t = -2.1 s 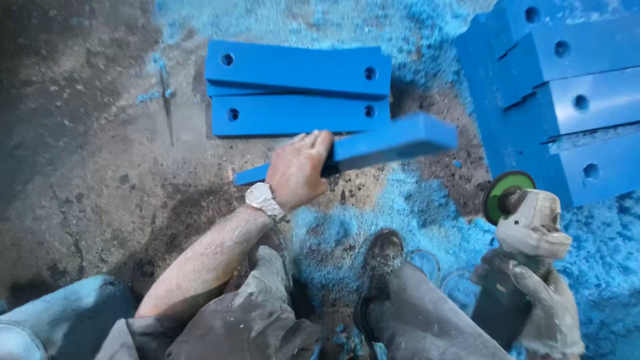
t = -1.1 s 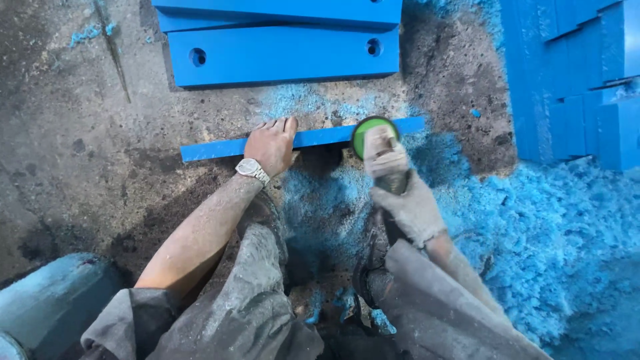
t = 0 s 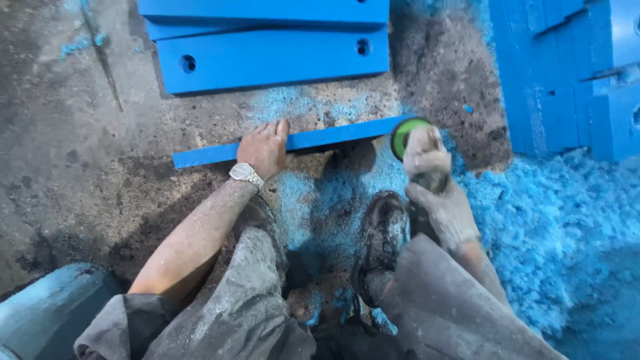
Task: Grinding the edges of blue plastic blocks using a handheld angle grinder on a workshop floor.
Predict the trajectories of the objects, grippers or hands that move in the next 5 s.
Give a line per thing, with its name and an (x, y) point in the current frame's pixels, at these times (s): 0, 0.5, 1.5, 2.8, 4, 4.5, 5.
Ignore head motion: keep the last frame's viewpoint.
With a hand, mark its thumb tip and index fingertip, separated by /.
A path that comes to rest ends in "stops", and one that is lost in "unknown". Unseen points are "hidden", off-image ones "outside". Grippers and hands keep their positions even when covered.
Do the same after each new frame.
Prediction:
angle grinder with green disc: (426, 172) (439, 172) (438, 165) (367, 156) (317, 160) (319, 163) (395, 151)
blue plastic block with two holes: (298, 142) (296, 144) (291, 143) (293, 140) (289, 135) (286, 138) (278, 141)
left hand: (287, 153)/(282, 129) (277, 147)/(280, 129) (281, 148)/(278, 132) (280, 152)/(275, 124) (228, 155)/(219, 131) (222, 157)/(220, 136) (221, 156)/(219, 134)
right hand: (401, 192)/(416, 183) (414, 190)/(426, 185) (411, 188)/(428, 180) (345, 183)/(377, 167) (302, 192)/(329, 166) (305, 193)/(335, 173) (381, 180)/(397, 168)

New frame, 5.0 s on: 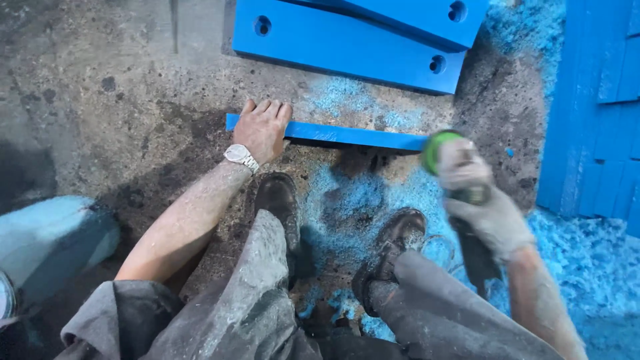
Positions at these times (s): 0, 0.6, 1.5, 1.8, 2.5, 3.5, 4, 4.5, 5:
angle grinder with green disc: (464, 184) (409, 176) (313, 149) (310, 153) (291, 153) (309, 158) (512, 218) (499, 215) (501, 218)
blue plastic block with two holes: (342, 135) (351, 135) (355, 139) (356, 138) (359, 138) (351, 143) (339, 141) (345, 129) (366, 36)
left hand: (279, 131)/(286, 109) (243, 132)/(236, 114) (243, 141)/(238, 111) (242, 139)/(242, 111) (251, 138)/(247, 115) (224, 130)/(239, 118) (232, 139)/(234, 116) (321, 133)/(331, 114) (345, 61)/(367, 40)
right hand: (441, 208)/(458, 200) (387, 208)/(416, 190) (294, 182)/(323, 163) (288, 193)/(323, 169) (266, 191)/(312, 162) (304, 190)/(325, 168) (496, 226)/(499, 222) (482, 228)/(483, 222) (482, 232)/(478, 229)

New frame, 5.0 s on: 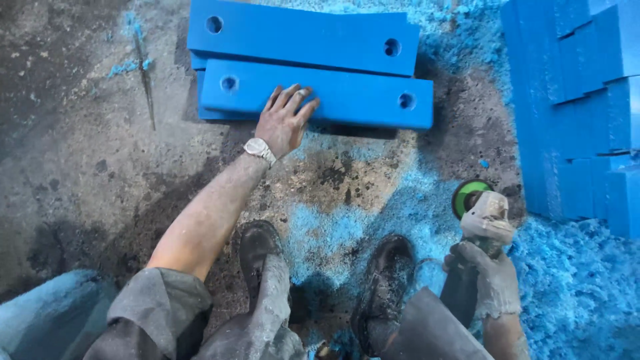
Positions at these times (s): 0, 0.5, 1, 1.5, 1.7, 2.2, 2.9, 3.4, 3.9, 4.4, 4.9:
angle grinder with green disc: (482, 232) (475, 243) (466, 239) (462, 253) (464, 249) (458, 250) (469, 227) (400, 197) (447, 195) (455, 200) (472, 212)
blue plastic block with two holes: (317, 96) (321, 96) (307, 84) stops
blue plastic block with two holes: (632, 190) (632, 190) (632, 190) outside outside (501, 152) (340, 170) stops
left hand: (304, 119)/(318, 99) (316, 121)/(314, 79) (429, 157)/(434, 138) (592, 231)/(638, 219) (529, 204)/(580, 182) (364, 181)/(364, 150) (275, 176)/(279, 151) (279, 174)/(286, 154) (283, 179)/(286, 156) stops
right hand: (467, 250)/(465, 246) (462, 259)/(462, 254) (445, 250)/(447, 249) (445, 255)/(448, 250) (444, 250)/(445, 245) (440, 263)/(440, 260) (444, 237)/(459, 234) (369, 214)/(390, 211) (420, 209)/(434, 202) (431, 211)/(444, 211) (449, 223)/(460, 224)

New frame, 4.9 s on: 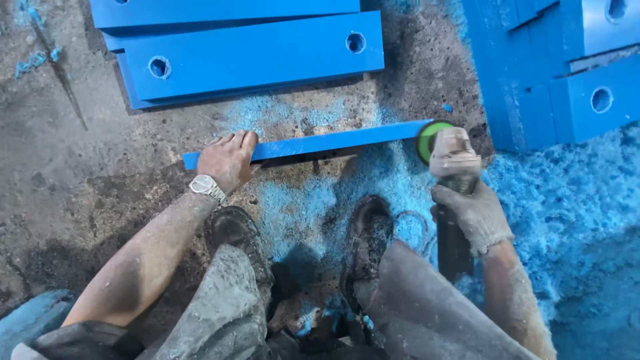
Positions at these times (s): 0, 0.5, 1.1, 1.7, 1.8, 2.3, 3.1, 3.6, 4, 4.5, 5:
angle grinder with green disc: (455, 176) (388, 166) (321, 158) (282, 161) (268, 161) (281, 157) (364, 153) (305, 164) (272, 165) (241, 163) (247, 164)
blue plastic block with two holes: (310, 144) (309, 144) (311, 134) (306, 133) (304, 130) (300, 133) (300, 131) (309, 133) stops
left hand: (250, 164)/(248, 143) (248, 161)/(248, 140) (219, 166)/(205, 147) (207, 167)/(205, 143) (207, 164)/(205, 142) (211, 169)/(210, 146) (216, 165)/(210, 143) (220, 168)/(212, 146) (226, 170)/(217, 144) (232, 168)/(222, 143) (233, 170)/(221, 142)
right hand: (431, 192)/(443, 189) (372, 198)/(384, 188) (306, 183)/(343, 171) (278, 195)/(301, 186) (253, 192)/(288, 171) (271, 185)/(296, 168) (350, 185)/(374, 170) (297, 199)/(326, 173) (261, 202)/(295, 175) (225, 197)/(266, 171) (235, 195)/(273, 172)

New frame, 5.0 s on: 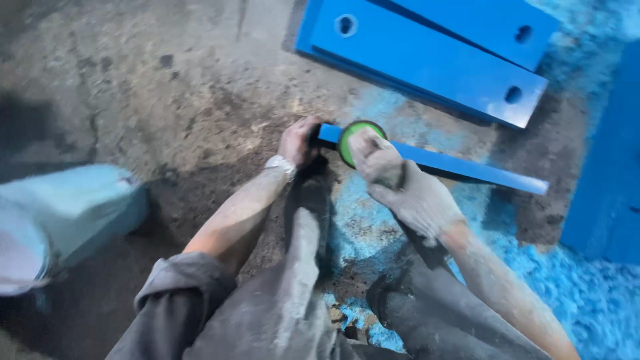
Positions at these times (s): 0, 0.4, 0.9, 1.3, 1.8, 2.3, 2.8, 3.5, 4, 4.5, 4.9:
angle grinder with green disc: (382, 164) (551, 232) (603, 269) outside outside outside outside outside outside outside outside
blue plastic block with two holes: (432, 160) (415, 157) (465, 144) outside outside outside (625, 263) outside outside outside outside
left hand: (316, 152)/(323, 122) (316, 150)/(327, 127) (355, 122)/(361, 93) (639, 268)/outside outside (636, 301)/outside (605, 264)/outside outside (624, 303)/outside (606, 294)/outside (624, 303)/outside
right hand: (363, 186)/(395, 181) (541, 232)/(538, 236) (592, 280)/(590, 268) outside outside outside outside outside outside outside outside

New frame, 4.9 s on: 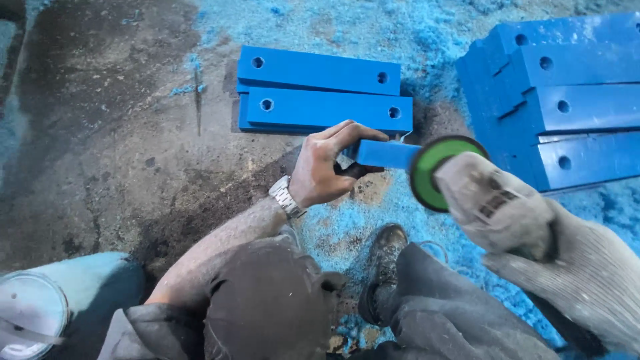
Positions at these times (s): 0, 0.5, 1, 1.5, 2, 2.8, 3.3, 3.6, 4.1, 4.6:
angle grinder with green disc: (498, 215) (544, 220) (554, 240) (477, 217) (436, 209) (412, 203) (437, 214) (372, 209) (451, 212) (374, 196)
blue plastic block with two holes: (392, 156) (398, 153) (386, 148) (323, 177) (321, 189) (321, 190) (322, 193) (324, 193) (318, 193) (324, 191)
left hand: (378, 168)/(380, 137) (377, 164)/(384, 137) (355, 146)/(354, 136) (341, 192)/(346, 171) (309, 199)/(308, 178) (309, 199)/(309, 178) (310, 203)/(309, 182) (309, 204)/(308, 183) (293, 205)/(298, 182) (252, 196)/(247, 182)
right hand: (484, 272)/(517, 219) (514, 267)/(533, 244) (548, 264)/(543, 252) (468, 229)/(467, 227) (422, 222)/(440, 223) (394, 219)/(417, 218) (424, 231)/(445, 228) (359, 225)/(381, 218) (442, 226)/(447, 229) (362, 214)/(388, 207)

